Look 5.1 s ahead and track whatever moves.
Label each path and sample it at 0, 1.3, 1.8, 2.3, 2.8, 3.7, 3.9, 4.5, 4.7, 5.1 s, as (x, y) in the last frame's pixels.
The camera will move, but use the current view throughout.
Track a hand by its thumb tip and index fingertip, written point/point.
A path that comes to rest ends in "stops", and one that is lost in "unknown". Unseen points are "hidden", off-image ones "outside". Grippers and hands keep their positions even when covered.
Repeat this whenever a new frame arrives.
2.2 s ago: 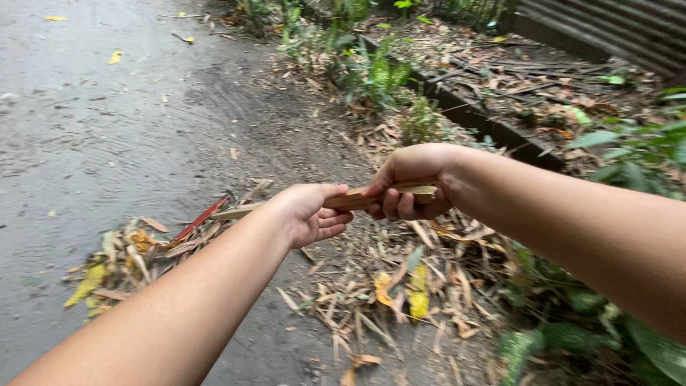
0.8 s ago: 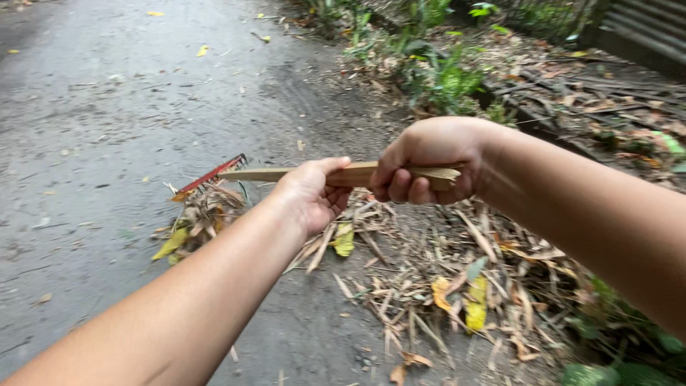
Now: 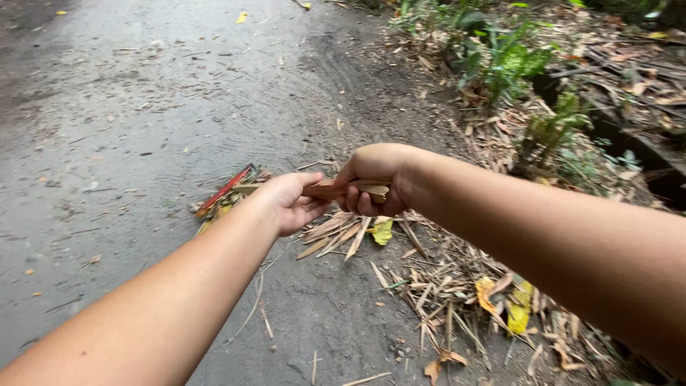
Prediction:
red rake with wooden handle: (309, 190) (485, 276) (430, 221) (337, 163) (296, 154) (392, 169) (437, 187) (549, 229) (551, 225) (506, 177)
left hand: (319, 175)/(326, 184) (559, 264)/(544, 272) (470, 208)/(465, 215) (360, 151)/(361, 158) (300, 148)/(303, 152) (405, 164)/(408, 171) (452, 182)/(452, 189) (616, 218)/(599, 228) (620, 213)/(602, 224) (555, 168)/(540, 179)
right hand: (334, 185)/(336, 194) (668, 327)/(647, 335) (547, 242)/(545, 257) (403, 162)/(413, 173) (322, 145)/(318, 156) (441, 163)/(433, 173) (500, 188)/(489, 199) outside/(679, 271) outside (621, 192)/(608, 212)

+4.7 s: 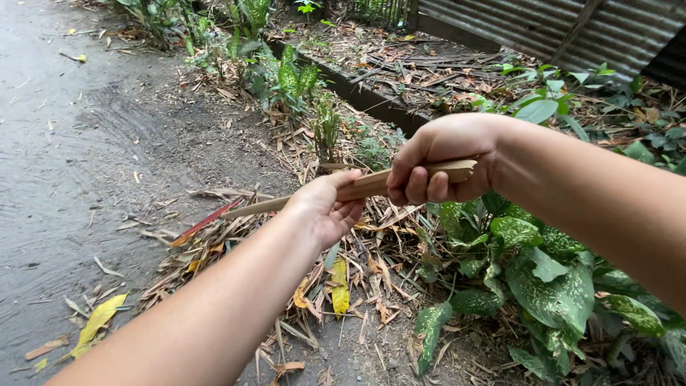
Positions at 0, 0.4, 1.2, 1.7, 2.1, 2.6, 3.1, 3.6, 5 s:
red rake with wooden handle: (311, 197) (265, 170) (250, 187) (341, 248) (399, 274) (322, 227) (165, 203) (161, 213) (330, 243)
left hand: (356, 169)/(353, 181) (306, 149)/(303, 161) (265, 173)/(269, 184) (362, 228)/(362, 239) (428, 245)/(428, 258) (345, 198)/(344, 207) (187, 183)/(195, 192) (188, 198)/(196, 209) (355, 216)/(359, 221)
right hand: (395, 175)/(393, 191) (330, 156)/(332, 174) (268, 177)/(264, 192) (369, 247)/(375, 269) (468, 284)/(463, 300) (376, 239)/(355, 253) (189, 208)/(185, 221) (187, 215)/(189, 218) (437, 244)/(430, 256)

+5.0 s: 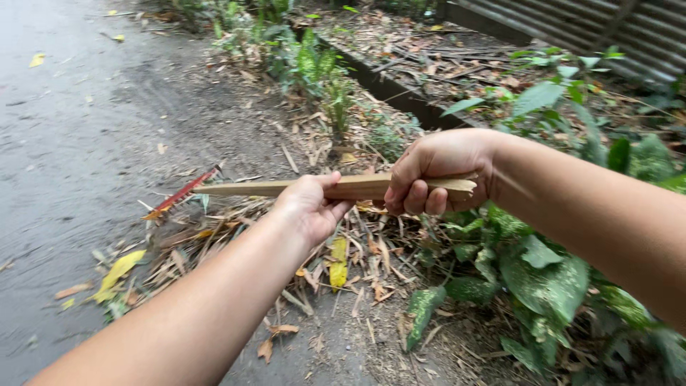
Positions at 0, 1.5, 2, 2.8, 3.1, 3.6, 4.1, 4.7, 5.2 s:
red rake with wooden handle: (305, 189) (229, 179) (357, 147) (422, 162) (390, 137) (272, 111) (213, 139) (233, 118) (282, 68)
left hand: (335, 171)/(341, 178) (253, 188)/(245, 165) (377, 155)/(373, 138) (435, 156)/(429, 166) (399, 132)/(395, 138) (285, 106)/(287, 111) (220, 143)/(230, 154) (244, 123)/(230, 111) (293, 89)/(282, 64)
right hand: (393, 190)/(388, 202) (292, 139)/(292, 154) (444, 109)/(443, 124) (474, 166)/(467, 178) (447, 137)/(440, 147) (320, 107)/(318, 118) (261, 118)/(262, 131) (257, 95)/(252, 95) (312, 27)/(313, 32)

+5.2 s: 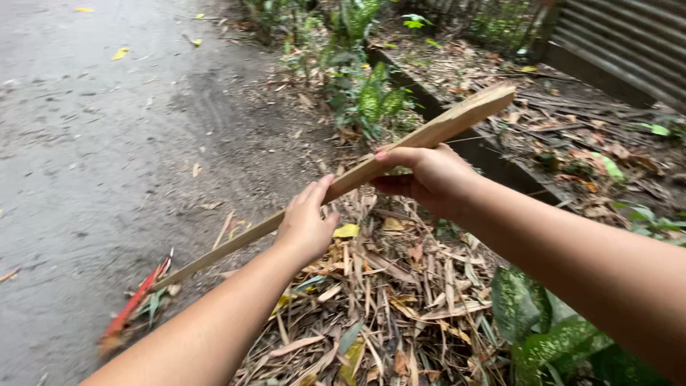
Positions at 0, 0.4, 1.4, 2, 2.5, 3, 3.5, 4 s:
red rake with wooden handle: (327, 193) (346, 191) (282, 191) (351, 176) (393, 157) (348, 186) (416, 167) (424, 146)
left hand: (338, 216)/(331, 176) (336, 217)/(331, 194) (266, 216)/(262, 201) (332, 195)/(331, 186) (372, 172)/(374, 163) (331, 203)/(318, 202) (402, 184)/(394, 170) (393, 167)/(399, 153)
right hand: (383, 154)/(382, 155) (407, 134)/(408, 136) (308, 162)/(309, 158) (385, 140)/(382, 140) (444, 119)/(443, 117) (373, 165)/(375, 164) (463, 128)/(462, 135) (493, 93)/(495, 100)

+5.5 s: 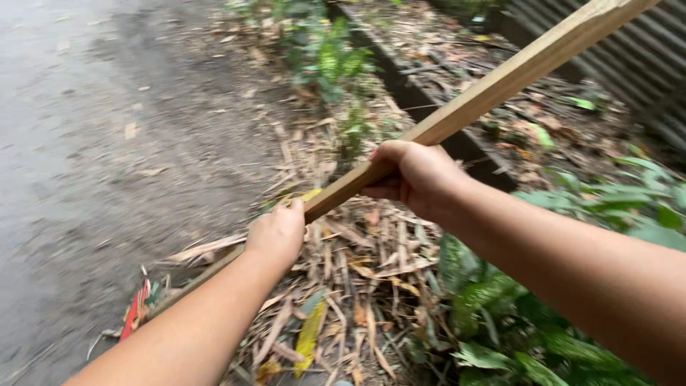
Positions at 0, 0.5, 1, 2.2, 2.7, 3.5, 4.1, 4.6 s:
red rake with wooden handle: (327, 199) (454, 162) (495, 145) (372, 173) (495, 184) (536, 258) (308, 270) (360, 285)
left hand: (296, 224)/(292, 214) (419, 188)/(409, 169) (453, 169)/(449, 151) (352, 181)/(355, 178) (468, 194)/(461, 186) (453, 256)/(468, 232) (262, 304)/(267, 269) (311, 304)/(312, 288)
right hand: (377, 149)/(377, 156) (530, 113)/(526, 117) (606, 100)/(600, 96) (401, 155)/(407, 159) (573, 165)/(581, 164) outside (379, 223)/(375, 224) (409, 262)/(412, 248)

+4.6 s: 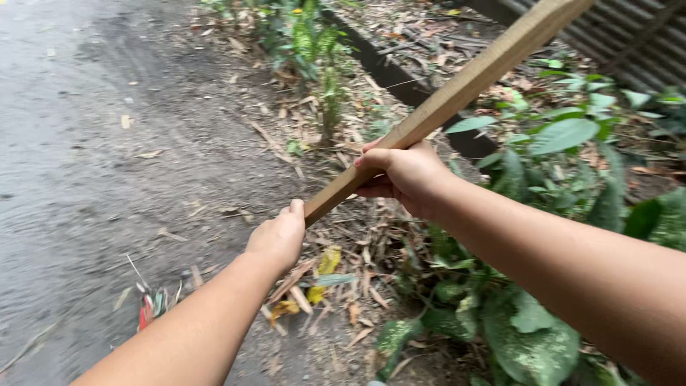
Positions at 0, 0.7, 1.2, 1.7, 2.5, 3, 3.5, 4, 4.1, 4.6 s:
red rake with wooden handle: (329, 197) (504, 146) (547, 142) (485, 197) (539, 212) (572, 160) (491, 163) (470, 155) (460, 147) (399, 92)
left hand: (293, 228)/(294, 216) (451, 172)/(443, 159) (483, 149)/(473, 153) (431, 224)/(426, 193) (483, 231)/(466, 208) (509, 172)/(510, 140) (465, 180)/(466, 161) (440, 185)/(438, 154) (438, 174)/(433, 151) (399, 124)/(392, 106)
right hand: (357, 157)/(362, 151) (585, 103)/(589, 84) (677, 106)/outside (650, 149)/(665, 119) (659, 197)/(669, 168) outside (526, 142)/(541, 143) (455, 154)/(476, 139) (455, 156)/(478, 132) (429, 155)/(449, 136)

